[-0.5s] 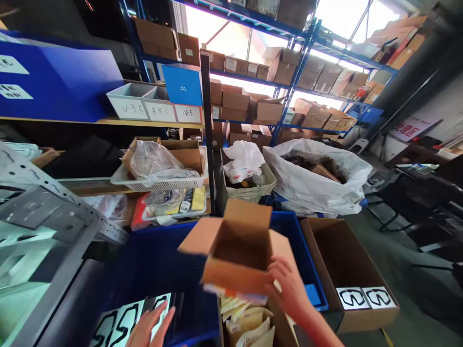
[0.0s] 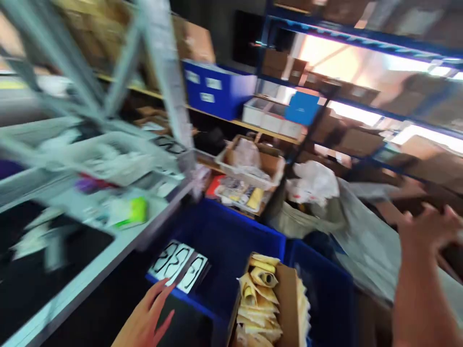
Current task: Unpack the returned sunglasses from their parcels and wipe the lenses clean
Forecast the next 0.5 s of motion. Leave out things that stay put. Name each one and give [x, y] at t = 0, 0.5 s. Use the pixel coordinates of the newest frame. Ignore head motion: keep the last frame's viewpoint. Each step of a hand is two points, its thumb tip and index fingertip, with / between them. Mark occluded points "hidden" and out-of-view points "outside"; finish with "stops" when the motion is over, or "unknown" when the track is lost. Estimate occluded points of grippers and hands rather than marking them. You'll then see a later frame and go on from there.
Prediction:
left hand: [166, 309]/[172, 287] outside

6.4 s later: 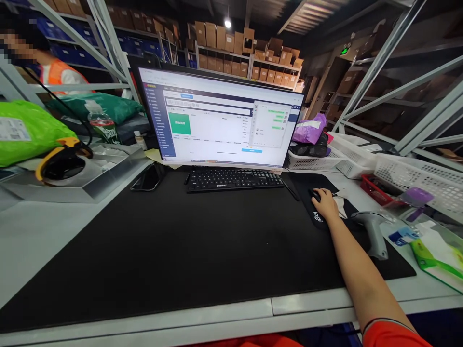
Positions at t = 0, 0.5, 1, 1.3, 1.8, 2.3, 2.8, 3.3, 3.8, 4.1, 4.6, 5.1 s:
black computer mouse: [316, 196] [318, 198] [317, 199] [317, 199] [317, 199] [317, 199] [317, 199] [317, 199] [317, 199] [310, 187] [319, 195] [319, 196]
right hand: [313, 198]/[314, 191] [313, 199]/[314, 192] [281, 189]/[280, 181] [232, 181]/[235, 175] [227, 182]/[229, 177] [229, 183]/[231, 176] [270, 185]/[276, 179] [265, 187]/[267, 180] [227, 189]/[226, 181] [299, 182]/[301, 179] [311, 196]/[317, 188] [311, 197]/[317, 189]

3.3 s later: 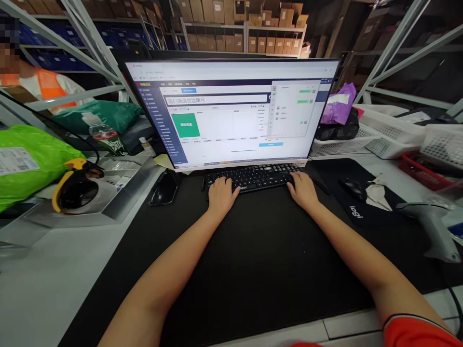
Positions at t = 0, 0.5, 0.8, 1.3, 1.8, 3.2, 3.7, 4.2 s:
black computer mouse: [352, 188] [352, 188] [342, 177] [350, 183] [350, 183] [348, 185] stops
right hand: [290, 182]/[290, 173] [249, 189]/[245, 180] [330, 173]/[332, 168] [343, 186]/[349, 175] [343, 186]/[349, 176] [343, 186]/[344, 177] [341, 189]/[339, 181] [341, 190]/[341, 178]

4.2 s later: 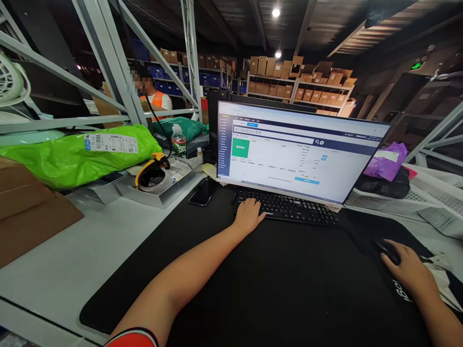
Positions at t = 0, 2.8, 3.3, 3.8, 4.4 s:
small cardboard parcel with white label and red tape: hidden [37, 197] [248, 218] [238, 211] [237, 222]
black computer mouse: [389, 252] hidden [403, 269] stops
left hand: [263, 212]/[259, 207] outside [208, 242]/[233, 237] [246, 262]/[258, 254] [189, 229]/[215, 213]

